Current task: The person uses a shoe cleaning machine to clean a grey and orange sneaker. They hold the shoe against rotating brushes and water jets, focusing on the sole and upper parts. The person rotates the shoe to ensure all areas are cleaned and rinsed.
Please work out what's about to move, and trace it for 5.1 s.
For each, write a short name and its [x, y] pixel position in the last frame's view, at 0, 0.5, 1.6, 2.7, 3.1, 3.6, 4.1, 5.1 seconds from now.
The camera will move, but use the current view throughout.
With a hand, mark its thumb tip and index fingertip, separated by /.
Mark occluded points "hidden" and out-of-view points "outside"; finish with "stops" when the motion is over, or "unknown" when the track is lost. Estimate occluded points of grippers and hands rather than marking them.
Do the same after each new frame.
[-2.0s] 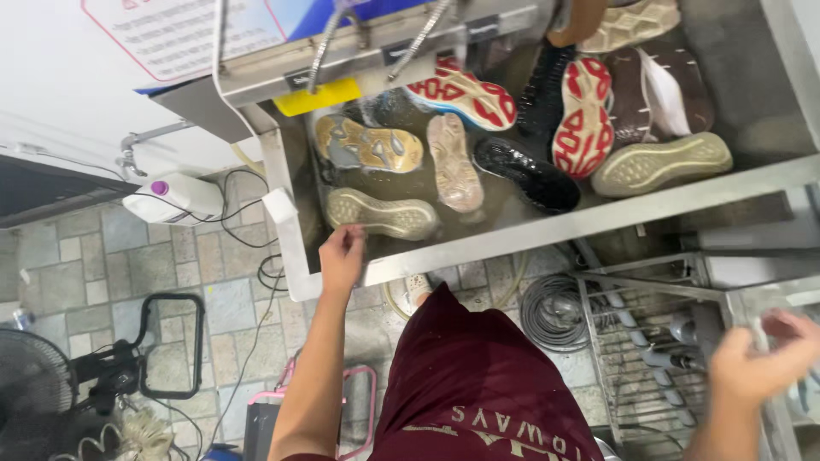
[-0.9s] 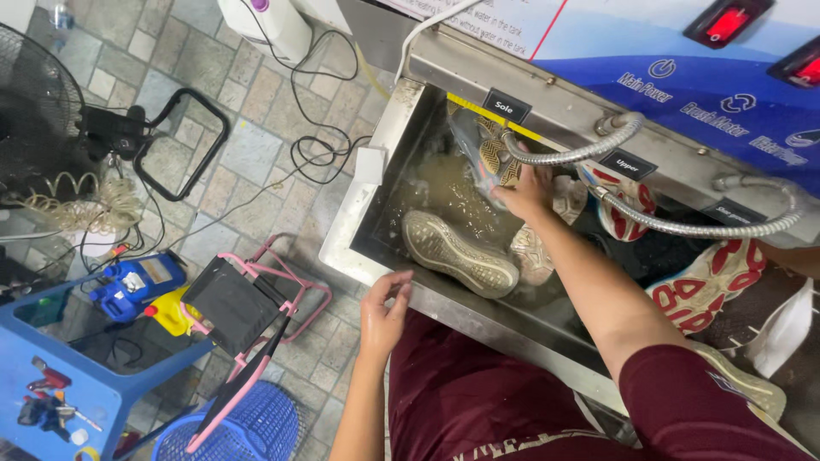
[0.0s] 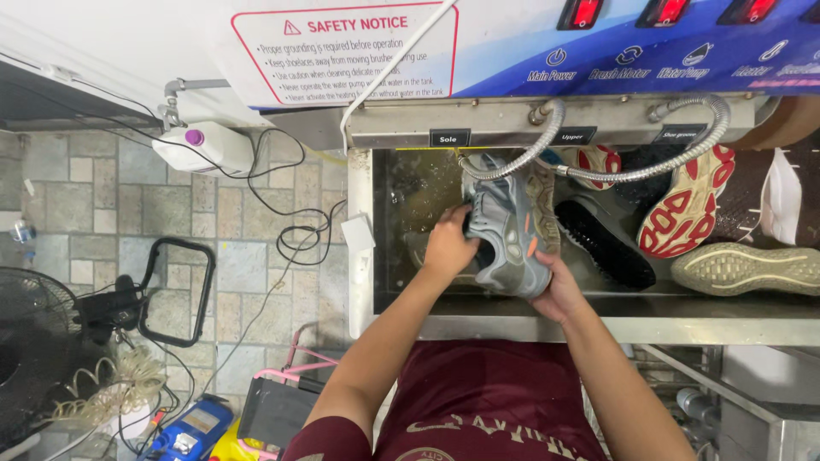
grey and orange sneaker with tan sole: [505, 228] [496, 237] [491, 242] [489, 216] [486, 214] [490, 225] [485, 212] [487, 219]
left hand: [474, 238]/[468, 206] [451, 248]/[461, 214] [402, 206]/[450, 187] [402, 159]/[440, 145] [405, 151]/[442, 143] [407, 164]/[448, 155] [411, 144]/[446, 139] [421, 154]/[450, 148]
right hand: [539, 253]/[516, 246] [532, 270]/[528, 250] [532, 312]/[543, 268] [548, 246]/[520, 233] [535, 251]/[513, 231] [540, 271]/[521, 249] [528, 244]/[506, 227] [535, 258]/[510, 240]

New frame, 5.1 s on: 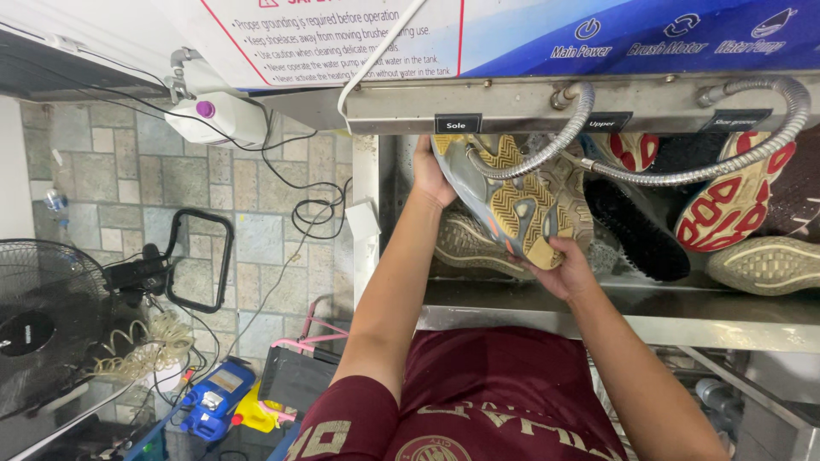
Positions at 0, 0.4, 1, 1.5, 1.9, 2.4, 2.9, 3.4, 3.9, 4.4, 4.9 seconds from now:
grey and orange sneaker with tan sole: [502, 195] [498, 192] [499, 183] [508, 213] [498, 199] [504, 184] [506, 160] [506, 151] [520, 156] stops
left hand: [432, 127]/[463, 119] [434, 121]/[467, 117] [426, 115]/[458, 107] [426, 154]/[461, 148] [411, 165]/[434, 153] [458, 184]/[444, 144] [474, 157]/[473, 144] [475, 168]/[468, 137] [487, 156]/[479, 135] [477, 155]/[481, 139] [475, 160]/[477, 140]
right hand: [553, 238]/[526, 217] [546, 224]/[520, 214] [537, 216]/[524, 201] [554, 260]/[552, 223] [567, 238]/[554, 211] [576, 203]/[549, 190] [573, 161]/[543, 168] [589, 145]/[563, 142] [592, 152]/[581, 162] [585, 143]/[560, 145] [590, 142]/[563, 145]

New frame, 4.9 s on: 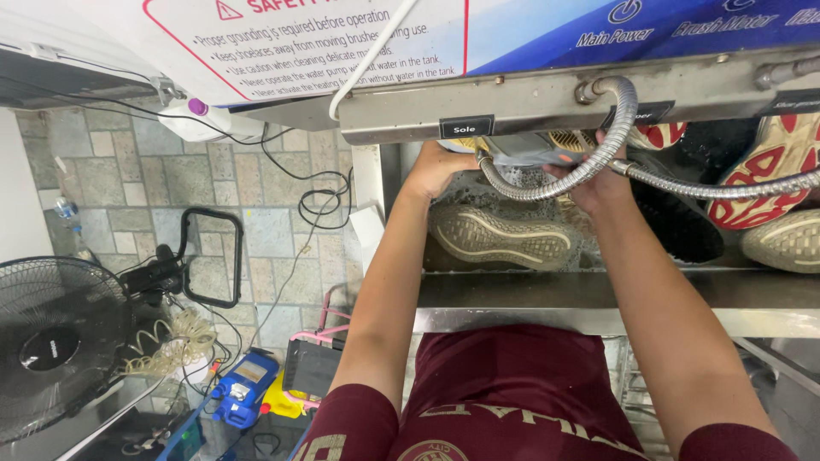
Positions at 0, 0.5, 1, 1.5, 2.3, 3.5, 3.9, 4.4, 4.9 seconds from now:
grey and orange sneaker with tan sole: [525, 146] [515, 144] [512, 163] [514, 195] [481, 161] [510, 165] [501, 167] [481, 150] [467, 153]
left hand: [481, 162]/[482, 139] [468, 155]/[467, 133] [462, 191]/[453, 138] [425, 205]/[439, 186] [388, 143]/[413, 122] [404, 153]/[432, 128] [437, 183]/[441, 167] [430, 160]/[431, 144] [418, 157]/[420, 143]
right hand: [607, 131]/[576, 134] [595, 127]/[564, 133] [606, 149]/[577, 137] [610, 196]/[565, 181] [566, 150]/[543, 142] [591, 183]/[571, 158] [600, 145]/[568, 132] [591, 96]/[547, 92] [562, 74]/[533, 74]

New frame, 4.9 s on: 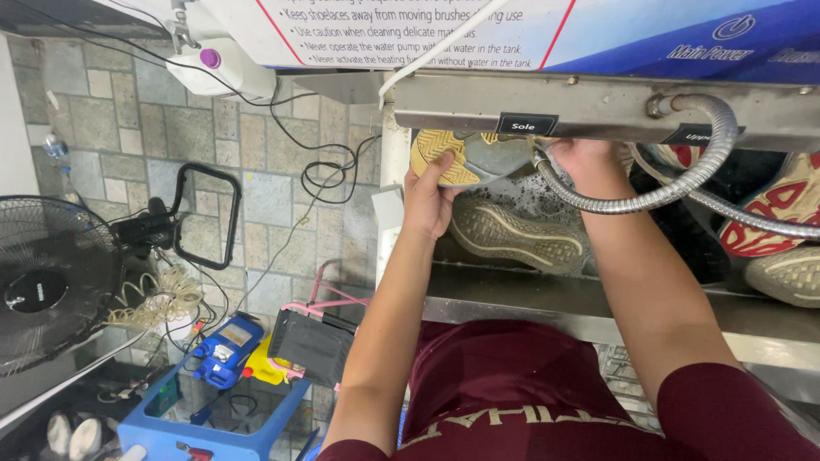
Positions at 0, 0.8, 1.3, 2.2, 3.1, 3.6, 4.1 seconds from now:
grey and orange sneaker with tan sole: [493, 154] [498, 169] [523, 180] [483, 150] [492, 165] [508, 193] [547, 216]
left hand: [446, 154]/[447, 139] [457, 176]/[454, 152] [470, 204]/[466, 168] [433, 147]/[436, 127] [444, 182]/[434, 155] [431, 218]/[426, 175] [437, 171]/[481, 158]
right hand: [601, 80]/[571, 77] [618, 98]/[585, 80] [644, 124]/[609, 103] [597, 71]/[559, 75] [599, 102]/[565, 96] [618, 175]/[582, 147] [645, 246]/[609, 216]

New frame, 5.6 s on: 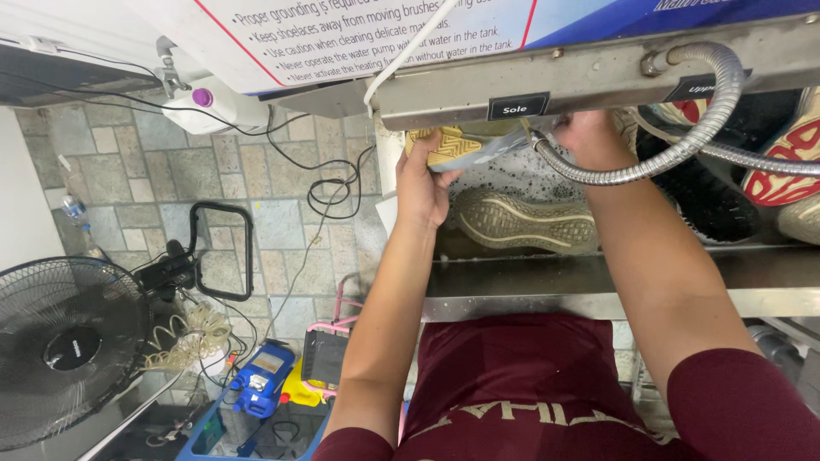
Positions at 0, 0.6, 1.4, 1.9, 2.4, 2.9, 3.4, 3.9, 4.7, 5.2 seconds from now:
grey and orange sneaker with tan sole: [479, 142] [493, 142] [540, 197] [514, 197] [489, 192] [455, 165] [454, 164] [461, 167] [450, 159] [448, 152]
left hand: [431, 135]/[439, 123] [438, 151]/[444, 133] [450, 200]/[437, 179] [432, 200]/[421, 179] [422, 221]/[414, 200] [381, 182]/[382, 173] [382, 175]/[381, 163] [385, 183]/[382, 168] [342, 156]/[365, 135] [342, 137]/[370, 122]
right hand: [596, 65]/[559, 67] [602, 70]/[578, 70] [656, 196]/[622, 154] [626, 183]/[598, 152] [603, 139]/[562, 127] [556, 93]/[533, 93] [562, 98]/[538, 100] [572, 106]/[541, 102] [540, 158]/[518, 141] [526, 123]/[522, 113]

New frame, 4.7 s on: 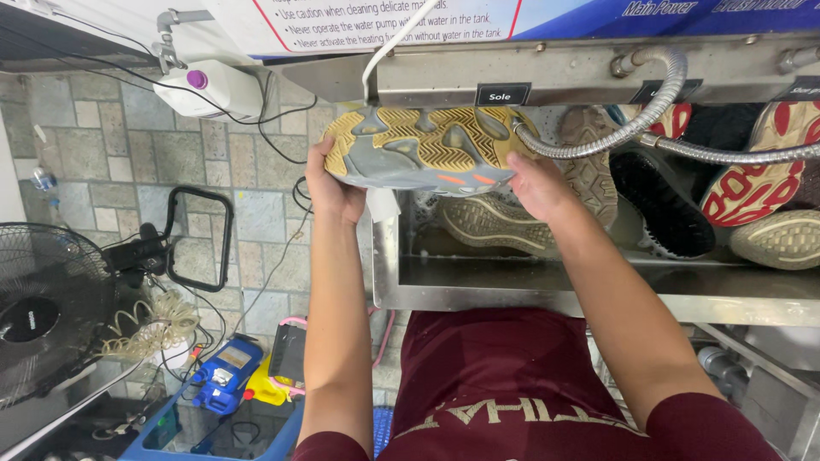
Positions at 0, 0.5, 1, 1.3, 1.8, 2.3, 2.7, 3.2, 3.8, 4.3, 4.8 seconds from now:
grey and orange sneaker with tan sole: [429, 150] [429, 144] [435, 144] [433, 147] [439, 145] [501, 198] [515, 190] [540, 194] [537, 148] [530, 146] [523, 153]
left hand: [325, 136]/[349, 118] [326, 119]/[356, 109] [331, 126]/[359, 107] [328, 128]/[357, 109] [339, 117]/[368, 113] [499, 258]/[468, 206] [512, 251]/[484, 211] [484, 182]/[473, 124] [473, 126]/[457, 101] [462, 119]/[449, 99] [450, 124]/[439, 102]
right hand: [514, 156]/[495, 140] [504, 122]/[501, 115] [500, 166]/[498, 140] [498, 173]/[496, 145] [524, 120]/[516, 112] [522, 160]/[500, 161] [530, 213]/[539, 172] [594, 207]/[575, 164] [625, 155]/[609, 127] [614, 153]/[594, 122] [604, 155]/[588, 121]

